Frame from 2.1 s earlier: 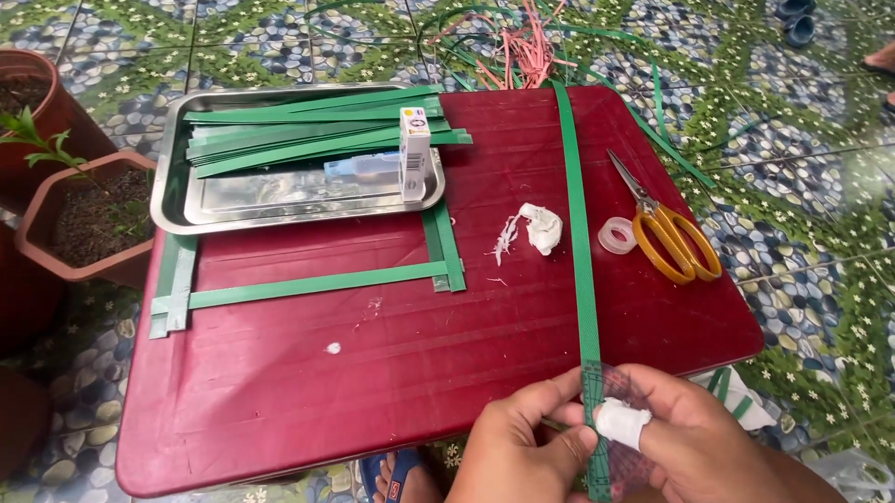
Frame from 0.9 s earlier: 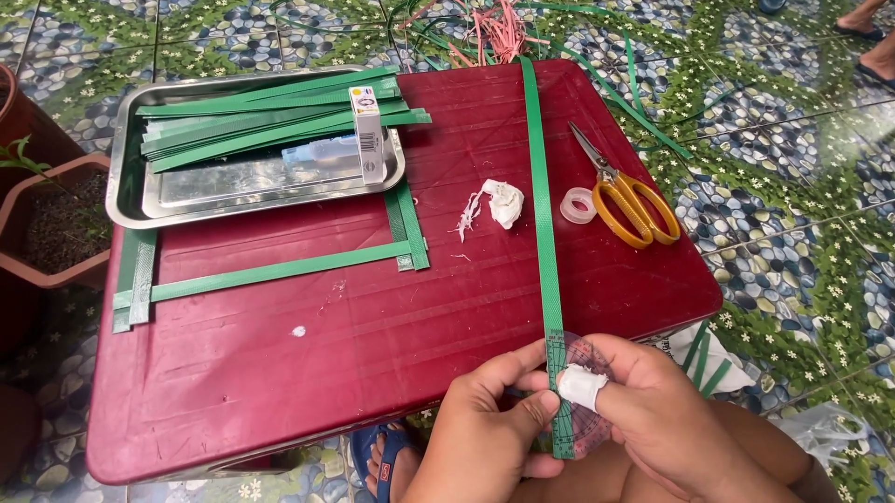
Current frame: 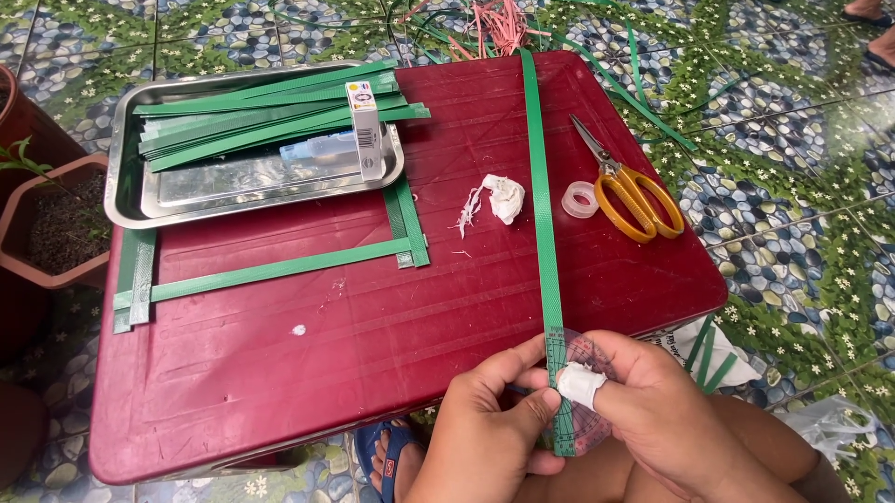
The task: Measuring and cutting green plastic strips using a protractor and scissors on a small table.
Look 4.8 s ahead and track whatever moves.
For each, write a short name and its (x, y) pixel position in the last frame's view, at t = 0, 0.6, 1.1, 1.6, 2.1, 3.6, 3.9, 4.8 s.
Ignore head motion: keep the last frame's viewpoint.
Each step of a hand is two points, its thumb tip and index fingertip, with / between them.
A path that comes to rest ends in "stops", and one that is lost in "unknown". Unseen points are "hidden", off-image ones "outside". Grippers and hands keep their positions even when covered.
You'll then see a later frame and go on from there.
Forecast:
long green plastic strip: (545, 238) (545, 238) (543, 235) (541, 238) (524, 245) (496, 254) (546, 245) (564, 233)
clear purple protractor: (578, 390) (577, 390) (575, 388) (572, 395) (560, 413) (596, 395) (595, 327) (571, 320)
left hand: (564, 395)/(564, 333) (563, 392)/(564, 333) (562, 389)/(560, 332) (533, 375)/(557, 348) (526, 367)/(563, 338) (504, 371)/(554, 366) (508, 375)/(556, 382) (527, 386)/(571, 382)
right hand: (561, 385)/(538, 361) (562, 385)/(539, 363) (559, 385)/(536, 361) (555, 386)/(535, 370) (540, 411)/(511, 373) (582, 365)/(561, 360) (584, 328)/(576, 311) (546, 322)/(543, 315)

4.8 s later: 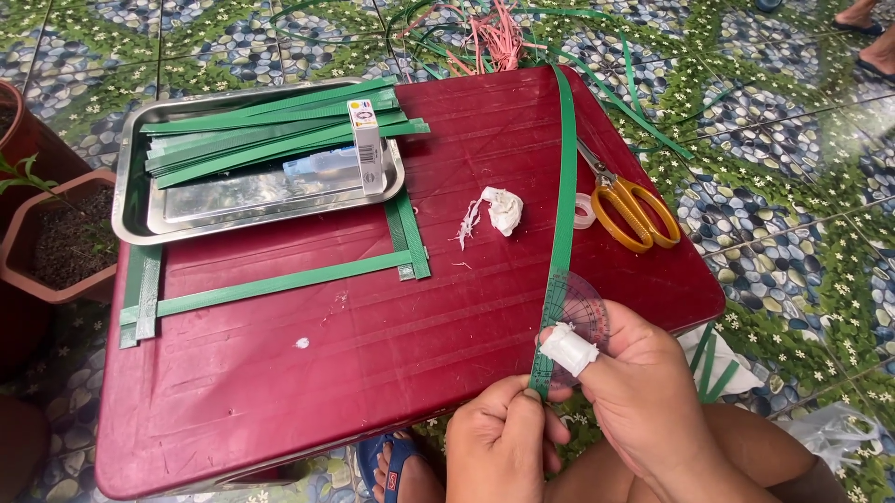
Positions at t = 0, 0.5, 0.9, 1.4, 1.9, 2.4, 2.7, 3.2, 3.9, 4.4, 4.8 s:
long green plastic strip: (562, 245) (561, 239) (558, 239) (532, 256) (519, 259) (521, 261) (519, 260) (517, 261) (516, 261) (514, 260) (498, 261)
clear purple protractor: (571, 330) (570, 336) (569, 338) (556, 363) (546, 376) (545, 378) (545, 379) (544, 381) (544, 381) (543, 388) (581, 364)
left hand: (528, 396)/(572, 392) (535, 396)/(577, 390) (538, 400)/(580, 392) (503, 331)/(531, 319) (508, 328)/(546, 314) (513, 333)/(550, 318) (513, 333)/(555, 318) (514, 338)/(556, 325) (511, 340)/(557, 331) (501, 345)/(549, 337) (486, 337)/(531, 339)
right hand: (547, 332)/(544, 326) (545, 335)/(540, 319) (546, 336)/(542, 317) (529, 370)/(520, 333) (521, 384)/(509, 348) (518, 385)/(508, 345) (517, 385)/(506, 348) (516, 388)/(502, 352) (515, 391)/(501, 360) (515, 395)/(520, 375) (561, 363)/(568, 344)

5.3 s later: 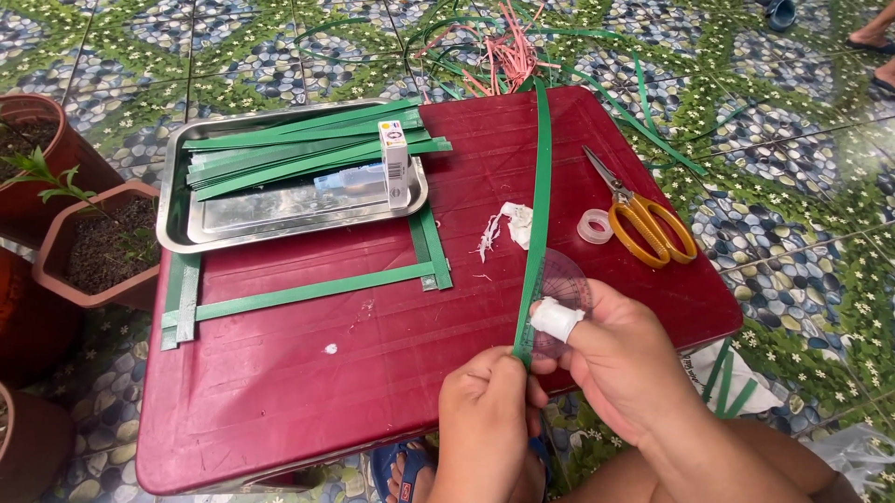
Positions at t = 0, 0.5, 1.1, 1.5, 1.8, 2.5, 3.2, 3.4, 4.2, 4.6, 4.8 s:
long green plastic strip: (538, 238) (543, 238) (540, 233) (540, 231) (539, 232) (538, 229) (541, 232) (530, 249) (496, 244) stops
clear purple protractor: (555, 303) (556, 308) (551, 317) (550, 320) (549, 322) (549, 322) (556, 329) (549, 346) (532, 367) stops
left hand: (514, 369)/(551, 369) (518, 374)/(554, 370) (514, 377)/(556, 376) (515, 381)/(555, 382) (515, 381)/(555, 382) (517, 371)/(557, 388) (519, 365)/(539, 376) (499, 327)/(520, 311) (492, 335)/(536, 317) (487, 335)/(530, 320) (484, 334)/(529, 317)
right hand: (540, 314)/(539, 297) (533, 316)/(534, 307) (527, 324)/(524, 306) (523, 325)/(520, 304) (524, 324)/(520, 308) (529, 324)/(527, 315) (541, 323)/(532, 296) (532, 342)/(519, 310) (512, 366)/(501, 347) stops

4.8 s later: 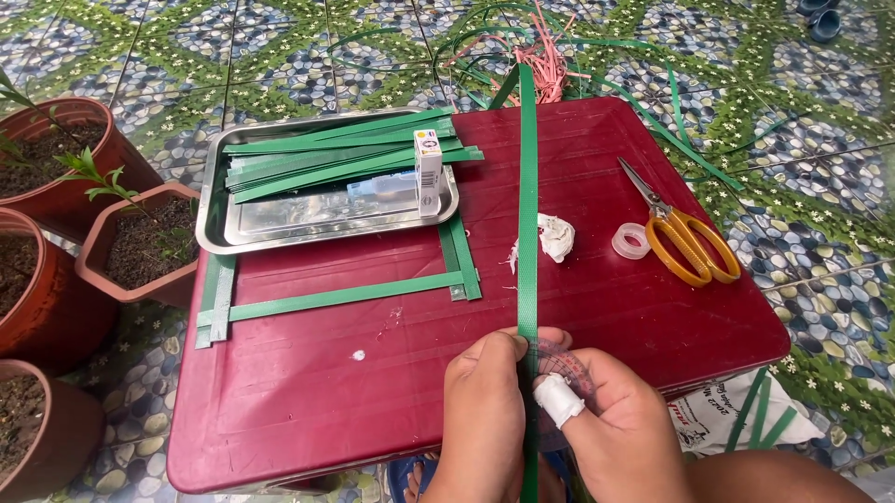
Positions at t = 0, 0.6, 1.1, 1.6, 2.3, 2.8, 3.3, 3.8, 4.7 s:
clear purple protractor: (561, 388) (562, 376) (563, 377) (561, 374) (560, 373) (561, 374) (560, 373) (561, 373) (593, 353)
left hand: (517, 350)/(564, 334) (519, 348)/(561, 337) (521, 347)/(547, 359) (523, 349)/(547, 362) (524, 351)/(538, 370) (524, 353)/(540, 372) (522, 352)/(535, 373) (522, 351)/(543, 361) (515, 347)/(555, 348)
right hand: (542, 386)/(529, 364) (543, 376)/(531, 362) (548, 376)/(535, 368) (546, 376)/(535, 373) (556, 374)/(545, 382) (552, 372)/(543, 387) (549, 373)/(539, 387) (548, 373)/(538, 387) (583, 353)/(574, 329)

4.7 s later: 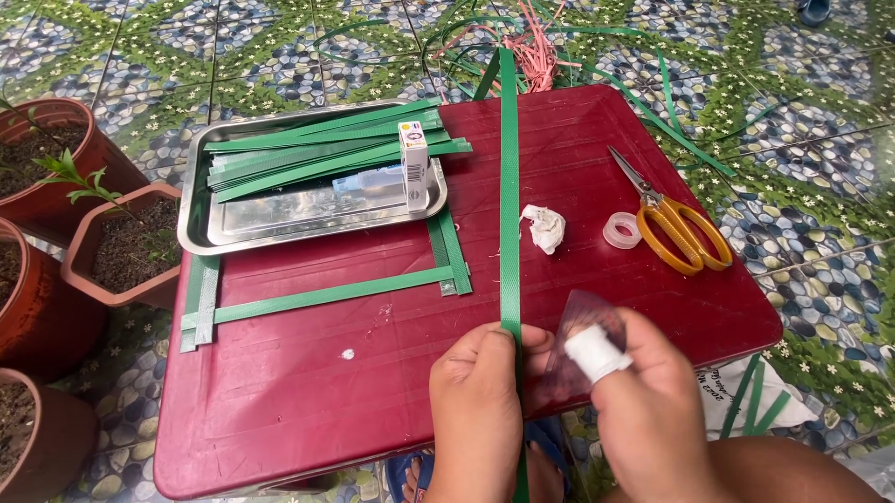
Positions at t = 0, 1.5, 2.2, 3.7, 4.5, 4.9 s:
long green plastic strip: (509, 245) (539, 227) (466, 173) (434, 178) (442, 174) (441, 186)
clear purple protractor: (583, 342) (577, 304) (622, 283) (607, 296) stops
crumpled white wad: (543, 228) (543, 228) (543, 228) (470, 355) (580, 246) (598, 334)
left hand: (504, 338)/(545, 338) (510, 357)/(542, 377) (382, 328)/(407, 368) (363, 324)/(382, 359) (365, 323)/(385, 359) (368, 321)/(388, 353)
right hand: (574, 342)/(564, 319) (585, 288)/(569, 277) (627, 270)/(616, 234) (500, 353)/(479, 340) (580, 262)/(571, 244) (592, 365)/(581, 341)

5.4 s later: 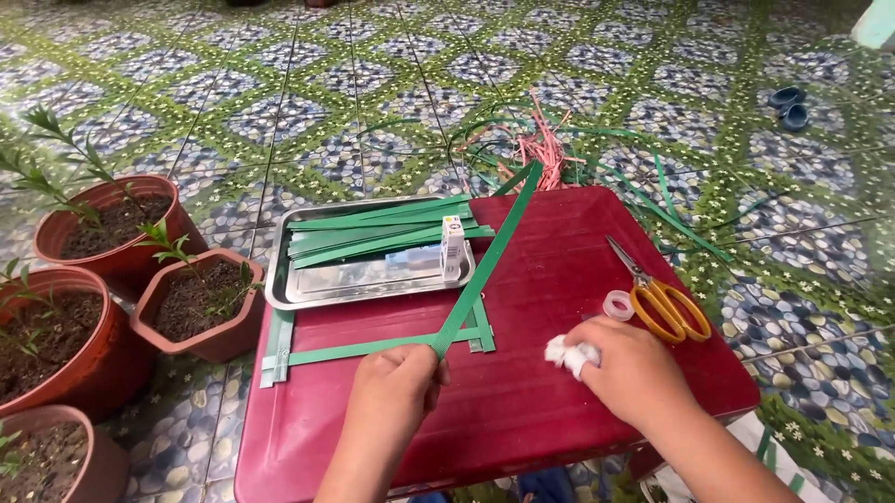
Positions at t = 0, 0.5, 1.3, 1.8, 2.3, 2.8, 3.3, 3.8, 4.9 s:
long green plastic strip: (489, 260) (486, 265) (494, 274) (508, 301) (509, 305) (508, 305) (504, 297) (501, 298) (481, 283)
yellow-handled scissors: (656, 295) (649, 292) (572, 403) (533, 424) (493, 447) (492, 449) (490, 450) (486, 449) (491, 439)
left hand: (428, 365)/(441, 391) (425, 367)/(439, 393) (424, 374)/(422, 407) (414, 384)/(382, 411) (422, 387)/(404, 419) (420, 390)/(428, 421) (417, 388)/(438, 416) (417, 387)/(436, 416) (419, 367)/(438, 401)
right hand: (588, 363)/(571, 348) (672, 312)/(682, 318) (557, 476)/(556, 441) unknown

